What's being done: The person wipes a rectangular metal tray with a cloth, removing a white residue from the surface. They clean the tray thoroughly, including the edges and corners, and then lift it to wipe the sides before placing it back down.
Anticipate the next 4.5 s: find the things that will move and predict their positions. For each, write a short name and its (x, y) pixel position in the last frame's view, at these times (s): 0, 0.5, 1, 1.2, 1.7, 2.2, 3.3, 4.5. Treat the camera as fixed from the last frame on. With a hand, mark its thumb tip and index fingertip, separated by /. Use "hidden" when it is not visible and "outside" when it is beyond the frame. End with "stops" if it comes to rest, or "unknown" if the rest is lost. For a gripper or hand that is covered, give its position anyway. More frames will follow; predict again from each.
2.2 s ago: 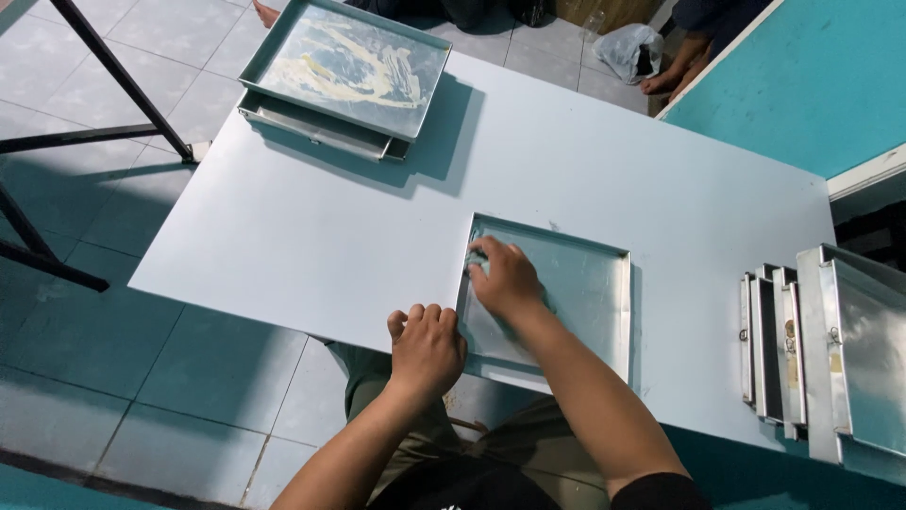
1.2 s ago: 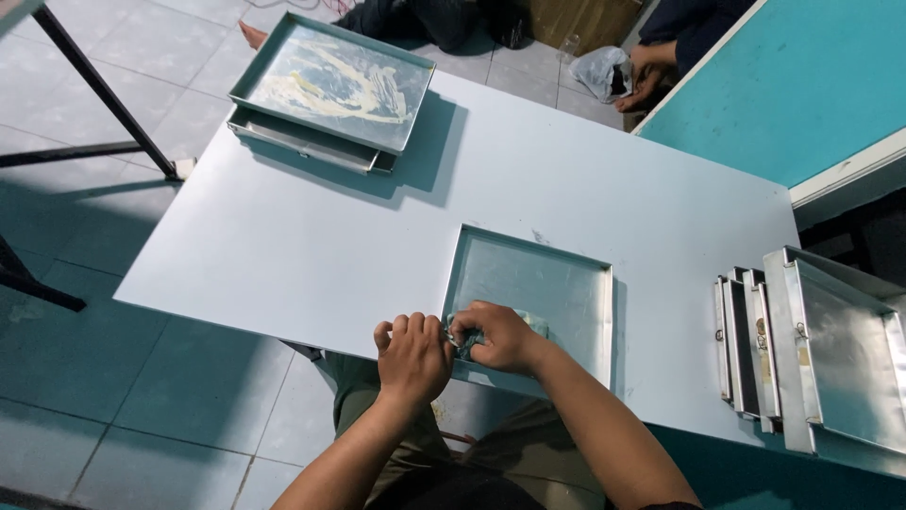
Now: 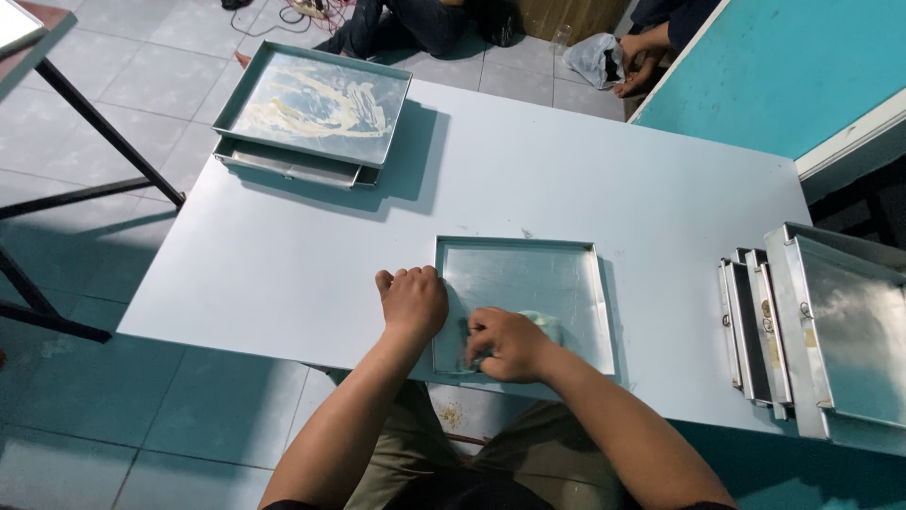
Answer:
light teal cloth: (518, 334) (519, 317) (482, 268) (501, 273) (646, 288) (680, 342) (509, 362) (513, 365)
right hand: (488, 362)/(475, 365) (499, 329)/(484, 316) (451, 259)/(446, 245) (461, 264)/(458, 253) (585, 265)/(589, 268) (606, 332)/(605, 339) (451, 384)/(449, 374) (453, 389)/(459, 383)

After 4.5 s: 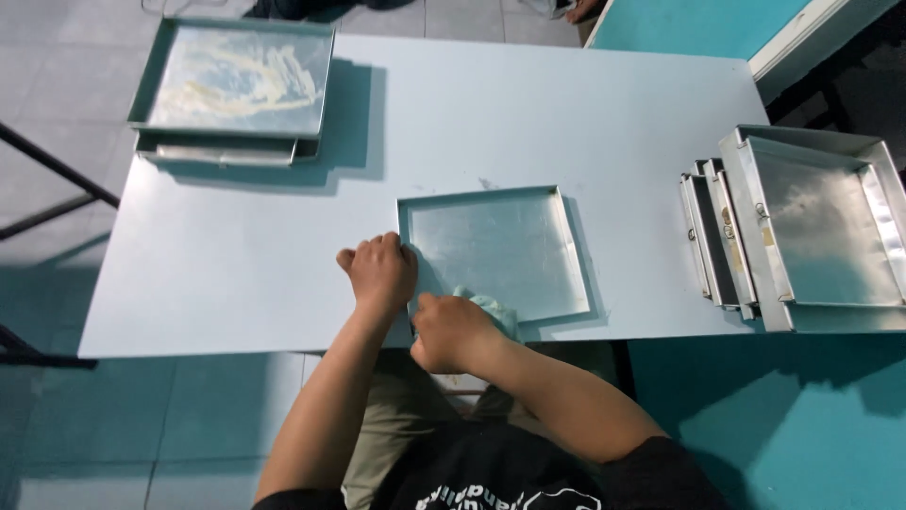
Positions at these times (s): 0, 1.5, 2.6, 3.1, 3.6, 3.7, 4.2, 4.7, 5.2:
shallow rectangular metal tray: (493, 258) (493, 254) (494, 262) (500, 263) (494, 268) (488, 270) (516, 257) (513, 257) (504, 258)
light teal cloth: (486, 312) (600, 306) (632, 298) (695, 278) (625, 243) (593, 250) (453, 254) (509, 240) (655, 224)
left hand: (404, 254)/(398, 255) (396, 243)/(395, 248) (424, 250)/(407, 239) (415, 254)/(409, 244) (428, 255)/(421, 253) (427, 258)/(419, 252) (427, 262)/(418, 259) (419, 257)/(416, 254) (418, 256)/(414, 250)
right hand: (430, 345)/(437, 339) (580, 257)/(585, 238) (663, 265)/(656, 231) (712, 259)/(721, 251) (597, 256)/(583, 229) (553, 262)/(546, 240) (391, 281)/(377, 250) (456, 259)/(439, 239) (630, 226)/(616, 200)

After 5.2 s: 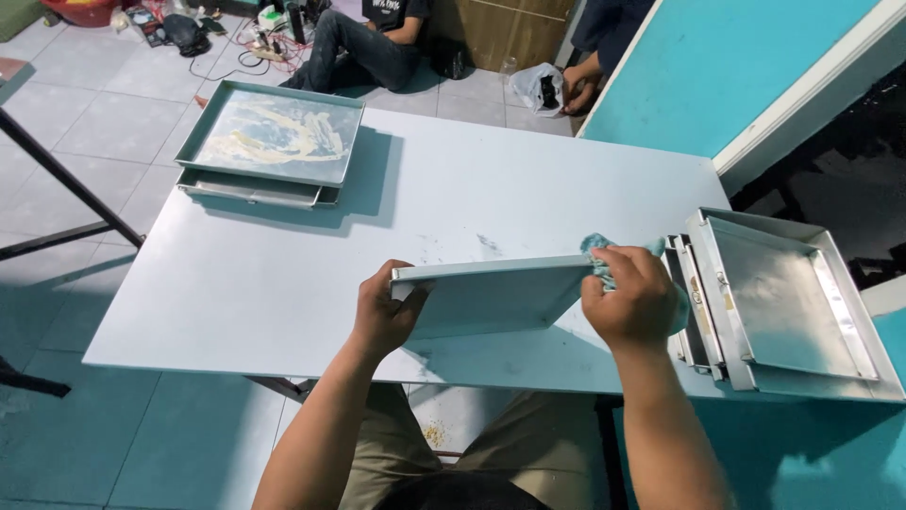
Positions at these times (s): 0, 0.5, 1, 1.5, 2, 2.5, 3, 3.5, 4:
shallow rectangular metal tray: (498, 295) (501, 301) (493, 290) (492, 296) (491, 300) (501, 296) (487, 297) (495, 292) (503, 275)
light teal cloth: (628, 275) (512, 277) (470, 281) (627, 280) (554, 289) (457, 289) (596, 280) (624, 276) (574, 330)
left hand: (422, 288)/(420, 281) (418, 291)/(418, 287) (418, 299)/(402, 297) (421, 294)/(418, 291) (414, 291)/(413, 289) (416, 299)/(408, 301) (419, 292)/(417, 288) (406, 320)/(407, 313) (404, 267)/(407, 263)
right hand: (607, 276)/(596, 252) (457, 298)/(449, 269) (426, 301)/(411, 278) (601, 286)/(591, 259) (502, 302)/(493, 270) (401, 304)/(387, 274) (564, 284)/(552, 254) (598, 271)/(600, 261) (571, 288)/(574, 293)

